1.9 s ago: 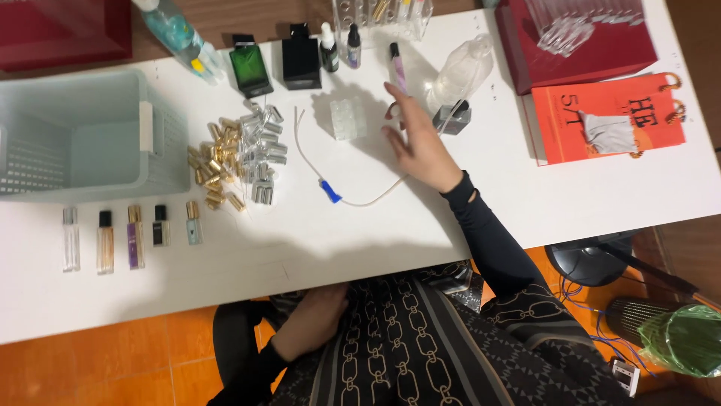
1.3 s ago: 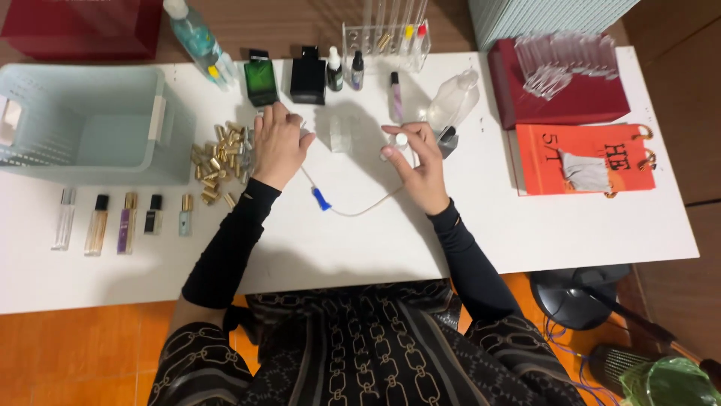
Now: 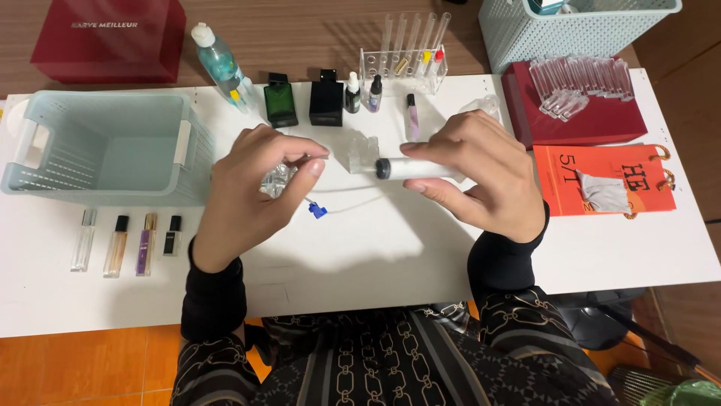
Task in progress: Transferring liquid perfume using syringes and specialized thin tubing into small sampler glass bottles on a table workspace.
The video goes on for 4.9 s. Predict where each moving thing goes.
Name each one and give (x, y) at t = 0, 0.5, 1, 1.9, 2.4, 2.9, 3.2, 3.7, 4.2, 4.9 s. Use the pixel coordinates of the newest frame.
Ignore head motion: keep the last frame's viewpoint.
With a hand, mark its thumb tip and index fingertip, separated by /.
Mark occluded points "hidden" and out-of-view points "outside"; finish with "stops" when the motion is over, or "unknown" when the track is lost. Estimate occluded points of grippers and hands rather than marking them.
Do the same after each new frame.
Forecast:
plastic syringe with white plunger: (426, 169) (391, 172) (394, 163) (384, 174) (430, 160) (514, 135) (518, 126) (512, 122) (442, 130) (367, 120)
thin clear tubing with blue clamp: (318, 210) (324, 197) (317, 196) (310, 180) (334, 173) (349, 165) (343, 152) (335, 148) (330, 163) (304, 119)
left hand: (318, 165)/(319, 157) (334, 163)/(330, 152) (327, 158)/(323, 151) (312, 150)/(322, 159) (322, 157)/(322, 144) (339, 155)/(354, 173) (344, 160)/(355, 158) (340, 166)/(332, 108) (413, 131)/(434, 97) (327, 88)/(371, 97)
right hand: (405, 188)/(418, 150) (377, 187)/(379, 150) (376, 175)/(379, 145) (369, 186)/(369, 159) (409, 176)/(410, 147) (497, 138)/(508, 113) (502, 127)/(512, 107) (495, 120)/(507, 104) (440, 133)/(461, 87) (389, 165)/(403, 159)

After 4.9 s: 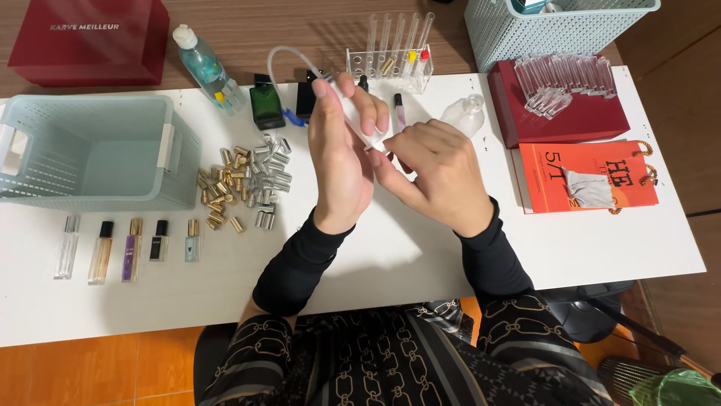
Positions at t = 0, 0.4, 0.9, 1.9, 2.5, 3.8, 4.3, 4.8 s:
plastic syringe with white plunger: (354, 116) (369, 135) (386, 135) (551, 90) (499, 85) (496, 98) (512, 114) (426, 155)
thin clear tubing with blue clamp: (293, 117) (299, 117) (303, 118) (387, 208) (378, 239) (361, 232) (374, 244) (355, 193)
left hand: (313, 86)/(357, 93) (315, 77)/(354, 91) (334, 73)/(369, 89) (414, 162)/(419, 121) (394, 153)/(392, 141) (395, 150)/(392, 146) (393, 158)/(400, 164) (283, 87)/(298, 92)
right hand: (378, 159)/(391, 154) (392, 185)/(405, 184) (416, 191)/(431, 196) (640, 93)/(592, 80) (534, 68)/(505, 85) (584, 67)/(503, 119) (619, 75)/(521, 132) (384, 173)/(388, 131)

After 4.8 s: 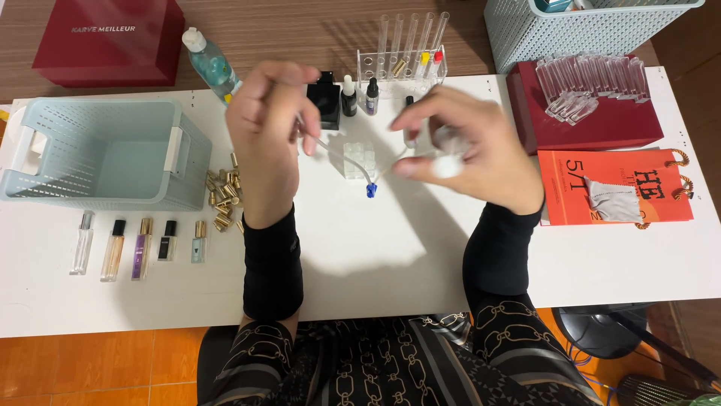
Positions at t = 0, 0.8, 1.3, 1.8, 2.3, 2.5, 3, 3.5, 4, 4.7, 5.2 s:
plastic syringe with white plunger: (447, 152) (396, 166) (403, 160) (417, 154) (419, 150) (418, 144) (417, 140) (451, 128) (697, 175) (700, 98) (666, 94)
thin clear tubing with blue clamp: (371, 189) (369, 146) (369, 133) (367, 120) (371, 131) (370, 133) (374, 140) (407, 153) (488, 182) (491, 200) (491, 200)
left hand: (298, 78)/(314, 82) (275, 74)/(289, 50) (339, 99)/(340, 67) (347, 109)/(349, 95) (358, 123)/(361, 117) (364, 130)/(363, 124) (365, 133)/(369, 131) (394, 144)/(394, 134) (501, 188)/(510, 172) (284, 122)/(293, 117) (264, 117)/(277, 119)
right hand: (401, 170)/(407, 126) (373, 168)/(370, 150) (397, 158)/(370, 140) (378, 154)/(368, 119) (378, 148)/(373, 128) (373, 148)/(381, 134) (370, 157)/(391, 144) (416, 145)/(429, 122) outside/(664, 156) outside/(697, 82) (633, 88)/(634, 84)

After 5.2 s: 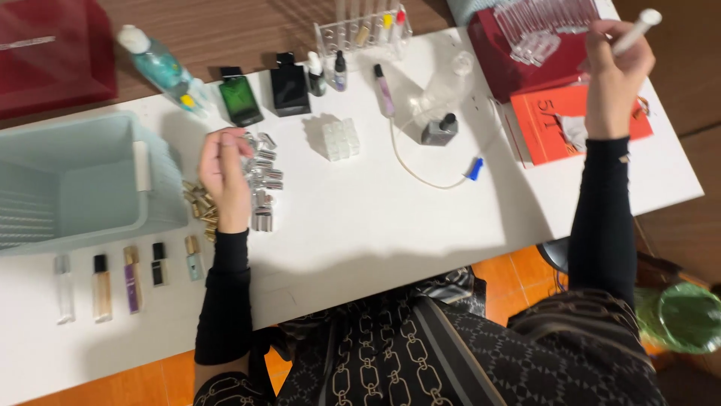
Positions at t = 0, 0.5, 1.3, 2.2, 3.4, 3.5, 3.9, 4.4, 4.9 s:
plastic syringe with white plunger: (623, 42) (577, 37) (469, 107) (460, 85) (450, 76) (446, 77) (439, 80) (442, 75) (422, 78)
small clear glass sampler bottle: hidden hidden (420, 100) (305, 156) (315, 153) (317, 153) (318, 154) (316, 150) (331, 155)
left hand: (224, 138)/(239, 137) (232, 137)/(244, 135) (320, 156)/(317, 122) (313, 174)/(294, 149) (321, 173)/(305, 151) (322, 172)/(306, 152) (323, 173)/(309, 150) (322, 171)/(308, 150) (335, 171)/(325, 151)
right hand: (591, 40)/(591, 35) (561, 48)/(573, 49) (435, 104)/(435, 79) (416, 93)/(404, 90) (564, 25)/(473, 102) (561, 25)/(468, 105) (547, 28)/(461, 105) (549, 26)/(465, 102) (510, 17)/(449, 97)

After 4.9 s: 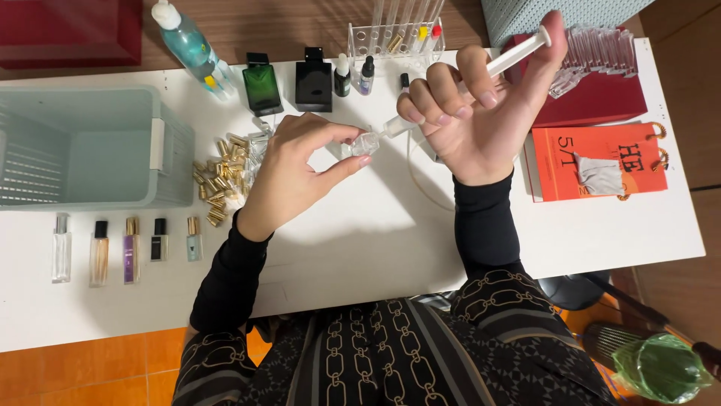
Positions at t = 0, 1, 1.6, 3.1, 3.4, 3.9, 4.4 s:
plastic syringe with white plunger: (467, 83) (452, 100) (436, 105) (450, 122) (447, 119) (444, 110) (437, 111)
small clear glass sampler bottle: (363, 144) (360, 152) (362, 145) (371, 167) stops
left hand: (363, 160)/(358, 139) (364, 166)/(357, 144) (364, 160)/(359, 136) (373, 181)/(368, 159) stops
right hand: (570, 38)/(493, 108) (542, 41)/(480, 127) (507, 44)/(471, 119) (533, 64)/(481, 143) (528, 61)/(482, 139) (516, 52)/(478, 130) (489, 55)/(476, 122)

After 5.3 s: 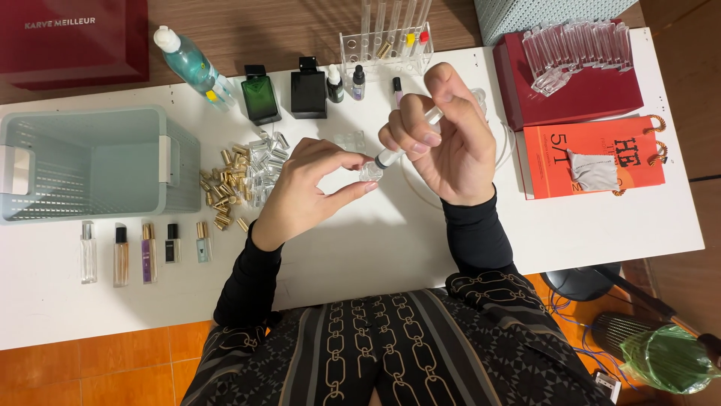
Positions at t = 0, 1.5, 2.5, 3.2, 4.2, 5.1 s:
plastic syringe with white plunger: (408, 138) (504, 169) (394, 240) (386, 213) (382, 192) (380, 194)
thin clear tubing with blue clamp: (434, 204) (478, 185) (365, 249) (323, 202) (301, 224) (300, 225)
small clear glass sampler bottle: (370, 171) (350, 202) hidden (329, 222) stops
left hand: (371, 186)/(365, 165) (360, 205)/(356, 190) (370, 227)/(373, 208) (303, 204)/(302, 194) (303, 192)/(300, 178) (305, 195)/(303, 184)
right hand: (445, 96)/(440, 107) (490, 161)/(502, 164) (372, 241)/(384, 223) (386, 247)/(420, 208) (365, 206)/(375, 178) (364, 204)/(367, 179)

